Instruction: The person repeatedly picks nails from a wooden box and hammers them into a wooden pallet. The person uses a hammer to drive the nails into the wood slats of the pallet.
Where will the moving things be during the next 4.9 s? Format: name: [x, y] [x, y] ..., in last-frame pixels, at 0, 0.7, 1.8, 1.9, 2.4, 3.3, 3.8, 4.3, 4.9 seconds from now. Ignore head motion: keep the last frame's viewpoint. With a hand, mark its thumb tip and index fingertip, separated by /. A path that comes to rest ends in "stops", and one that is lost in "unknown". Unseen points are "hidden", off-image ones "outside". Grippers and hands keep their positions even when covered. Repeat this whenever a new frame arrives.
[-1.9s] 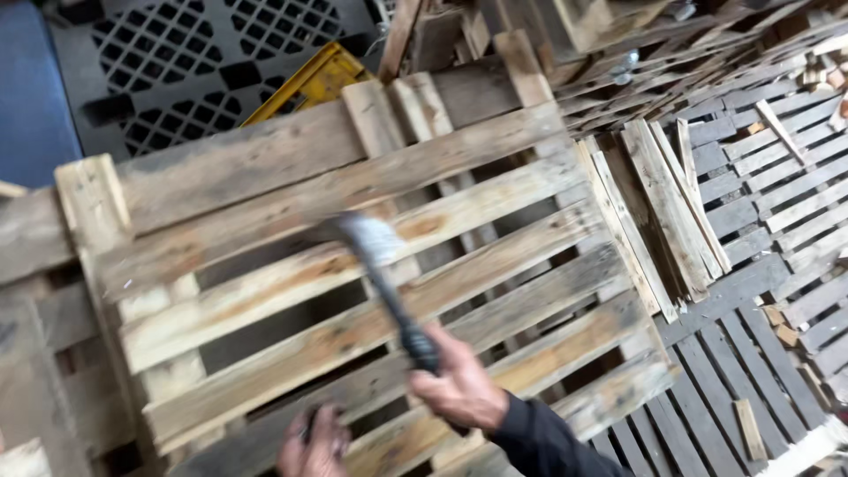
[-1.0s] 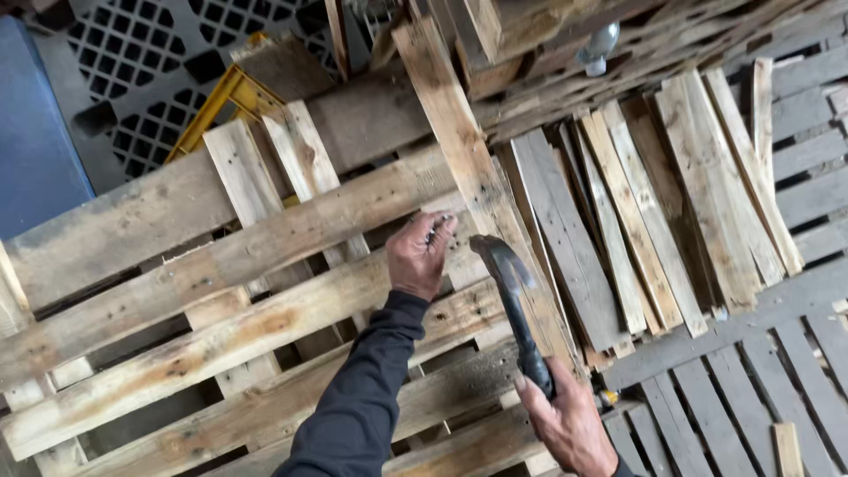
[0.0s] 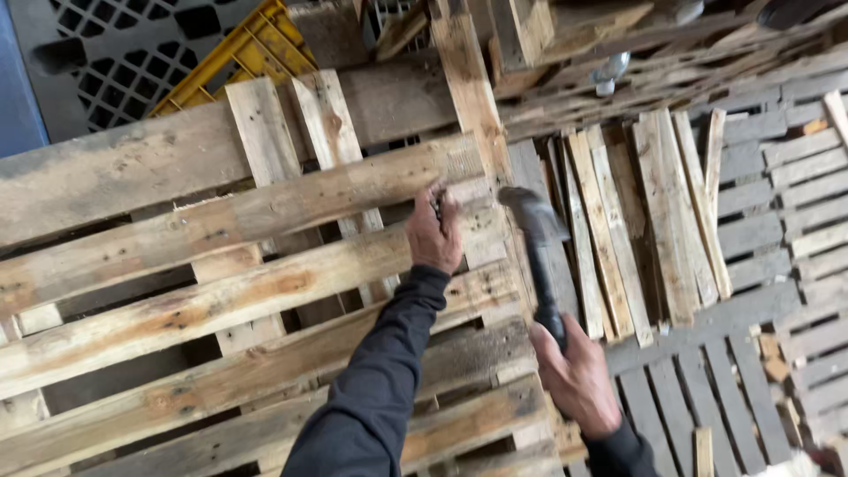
claw hammer with black grip: [541, 272] [769, 394] [537, 261] [553, 280] [527, 299] [555, 315] [523, 301] [553, 316] [538, 307]
bunch of dark nails: [437, 205] [431, 195] [424, 187] [427, 182] [447, 247] [470, 226] [449, 206] [464, 225] [479, 238]
left hand: [453, 194]/[446, 180] [442, 176]/[436, 160] [440, 176]/[440, 170] [440, 172]/[441, 173] [450, 216]/[455, 223] [489, 223]/[488, 219] [475, 207]/[475, 204] [487, 223]/[485, 216] [492, 239]/[495, 226]
right hand: [535, 333]/[539, 338] [648, 385]/[622, 341] [537, 318]/[538, 331] [543, 338]/[540, 344] [519, 352]/[516, 358] [538, 372]/[532, 375] [519, 354]/[513, 362] [529, 367]/[527, 376] [536, 365]/[534, 374]

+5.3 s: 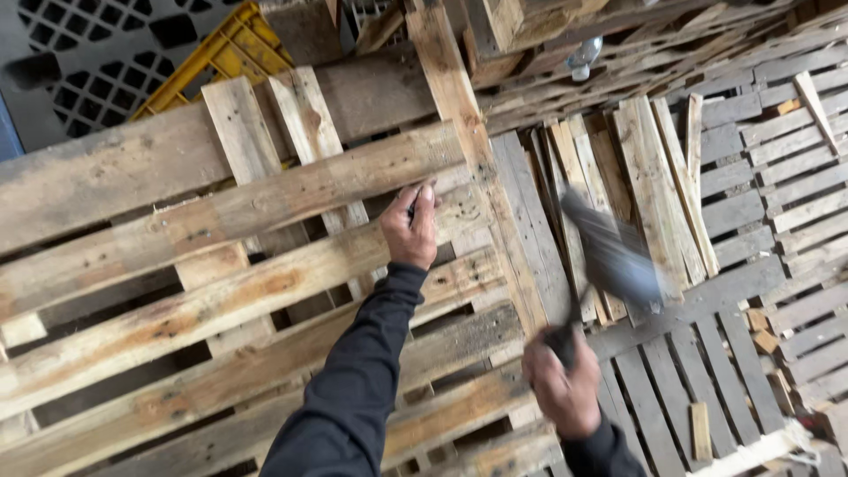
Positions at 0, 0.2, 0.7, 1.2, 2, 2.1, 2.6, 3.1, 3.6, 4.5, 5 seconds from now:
claw hammer with black grip: [583, 291] [719, 244] [806, 320] [542, 268] [553, 308] [532, 311] [533, 331] [527, 348] [526, 359] [518, 337] [542, 344]
bunch of dark nails: [412, 208] [407, 201] [404, 196] [402, 193] [434, 273] [433, 278] [430, 285] [415, 331] [445, 323] [458, 273] [471, 277]
left hand: [429, 189]/[435, 179] [414, 177]/[424, 173] [413, 180]/[422, 175] [416, 167]/[422, 175] [430, 238]/[440, 241] [428, 242]/[436, 249] [420, 255]/[435, 250] [403, 302]/[418, 308] [444, 290]/[457, 300] [477, 269]/[474, 258] [491, 272]/[490, 263]
right hand: [543, 350]/[538, 346] [631, 347]/[596, 340] [722, 365]/[657, 333] [547, 315]/[537, 309] [543, 364]/[537, 371] [531, 365]/[526, 373] [534, 395]/[529, 402] [528, 406]/[522, 415] [525, 415]/[518, 418] [517, 391]/[515, 402] [533, 400]/[535, 409]

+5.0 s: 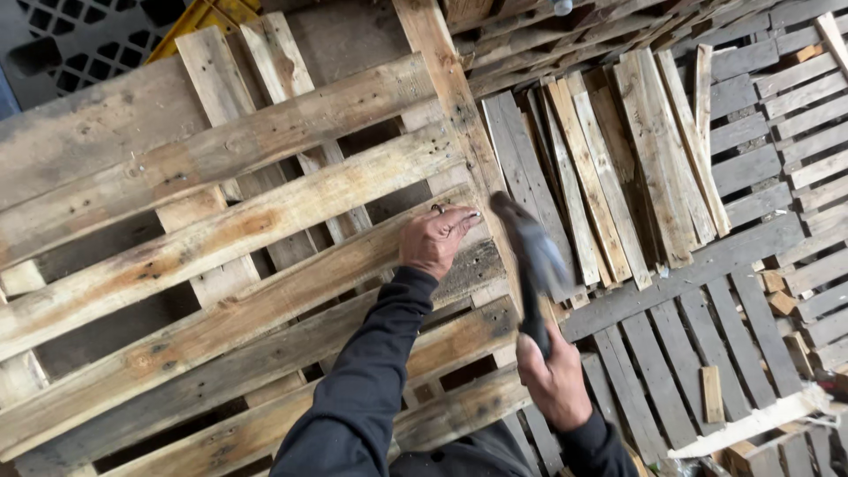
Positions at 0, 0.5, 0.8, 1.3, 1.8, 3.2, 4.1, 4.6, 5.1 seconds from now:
claw hammer with black grip: [530, 285] [519, 272] [619, 284] [497, 149] [501, 162] [524, 163] [521, 303] [561, 312] [702, 285]
bunch of dark nails: [457, 223] [416, 203] [350, 256] [306, 284] [270, 308] [280, 295] [414, 221] [409, 214] [392, 208]
tan wooden slat with dark knot: [238, 322] [238, 322] [238, 322] [247, 313] [251, 307] [243, 307] [224, 309] stops
left hand: [476, 215]/[475, 207] [434, 181]/[435, 181] [364, 234]/[357, 227] [310, 328]/[273, 274] [302, 317]/[272, 270] [324, 297]/[297, 250] [429, 208]/[412, 200] [417, 200]/[403, 193] [401, 196]/[397, 195]
right hand: [520, 338]/[525, 350] [529, 317]/[527, 330] [552, 333]/[543, 326] [494, 214]/[507, 215] [495, 225]/[507, 220] [509, 228]/[524, 230] [500, 355]/[502, 363] [544, 375]/[528, 364] [636, 371]/[588, 350]

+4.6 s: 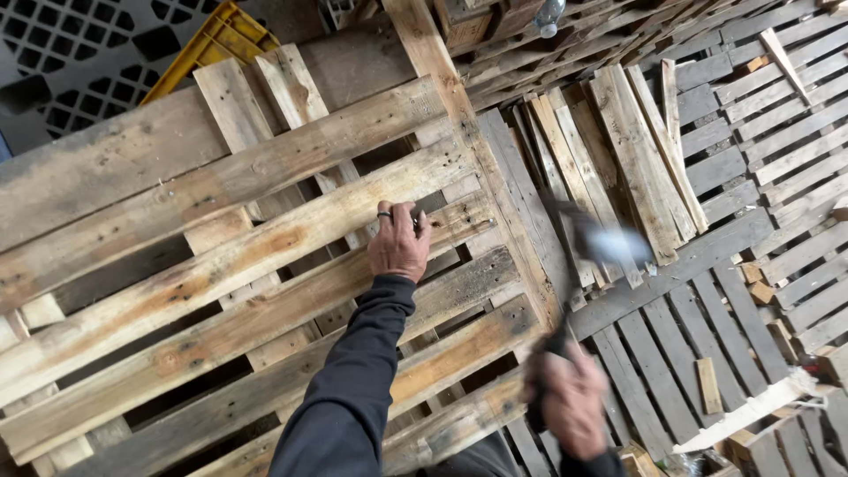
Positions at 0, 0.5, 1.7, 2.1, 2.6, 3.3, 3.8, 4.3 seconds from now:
claw hammer with black grip: [567, 302] [692, 264] [551, 285] [520, 293] [528, 286] [620, 232] [757, 275] [774, 296]
bunch of dark nails: [416, 223] [400, 218] [388, 219] [413, 242] [435, 241] [432, 210] [411, 209] [409, 203]
left hand: [423, 209]/[410, 203] [408, 205]/[405, 205] [379, 189]/[400, 190] [413, 219]/[415, 214] [440, 213]/[441, 212] [448, 190]/[443, 200] [418, 188]/[414, 196] [413, 187]/[413, 175]
right hand: [557, 360]/[540, 354] [642, 347]/[596, 333] [522, 316]/[515, 323] [510, 337]/[509, 346] [516, 332]/[515, 343] [596, 312]/[573, 311] [642, 308]/[609, 293] [706, 322]/[639, 277]

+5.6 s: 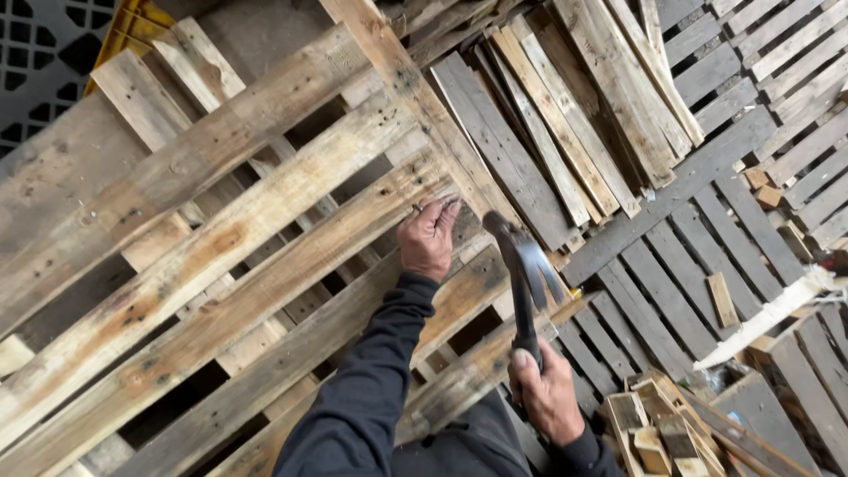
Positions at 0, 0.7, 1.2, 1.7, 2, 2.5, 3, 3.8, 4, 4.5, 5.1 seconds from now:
claw hammer with black grip: [521, 298] [505, 266] [508, 299] [483, 310] [485, 309] [486, 303] [482, 301] [484, 307] [483, 309] [529, 323] [523, 292]
bunch of dark nails: [444, 208] [452, 217] hidden hidden hidden hidden hidden hidden hidden [386, 256] [401, 238]
left hand: [458, 201]/[454, 193] [469, 211]/[469, 202] [455, 281]/[415, 223] [460, 274]/[412, 230] [454, 271]/[414, 229] [452, 278]/[415, 230] [463, 343]/[429, 289] [468, 352]/[437, 304] [467, 353]/[436, 305] [400, 238]/[393, 235] [410, 225]/[407, 219]
right hand: [516, 348]/[512, 354] [517, 323]/[520, 334] [511, 344]/[514, 353] [498, 353]/[504, 362] [499, 353]/[507, 362] [498, 344]/[509, 353] [495, 345]/[508, 352] [498, 352]/[510, 360] [497, 354]/[510, 362] [530, 371]/[527, 378] [532, 349]/[528, 356]

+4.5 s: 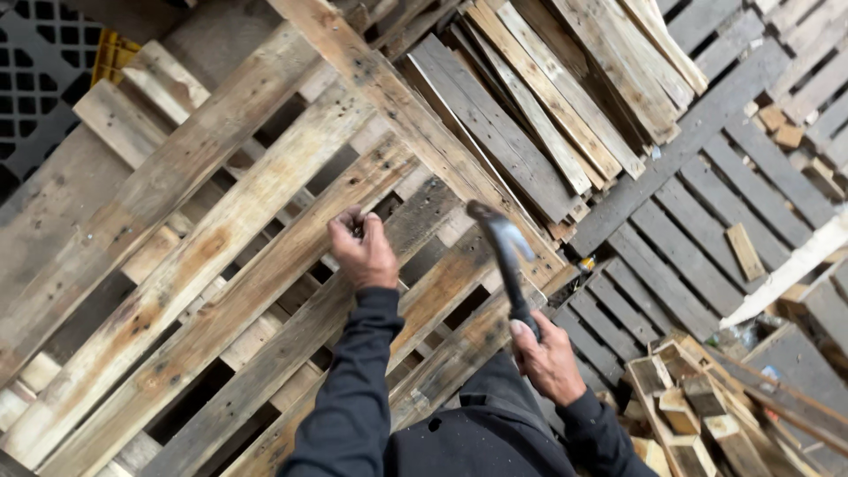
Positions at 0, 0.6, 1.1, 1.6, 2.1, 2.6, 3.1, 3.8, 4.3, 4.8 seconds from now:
claw hammer with black grip: [511, 278] [502, 249] [496, 211] [490, 223] [508, 212] [556, 221] [539, 280] [541, 239] [731, 252] [718, 223]
bunch of dark nails: [358, 228] [368, 208] [366, 202] [365, 208] [365, 209] [340, 201] [412, 196] [433, 199] [375, 196] [375, 200]
left hand: [369, 209]/[362, 207] [375, 194]/[372, 189] [368, 187]/[366, 179] [367, 183]/[370, 183] [367, 188]/[366, 181] [355, 175]/[365, 180] [429, 181]/[426, 177] [447, 191]/[444, 172] [382, 171]/[380, 175] [379, 168]/[385, 161]
right hand: [515, 324]/[515, 332] [515, 303]/[515, 311] [520, 251]/[526, 255] [510, 251]/[518, 263] [518, 253]/[526, 276] [542, 286]/[533, 289] [530, 324]/[529, 336] [546, 310]/[539, 303] [655, 283]/[611, 282] [588, 315]/[561, 287]

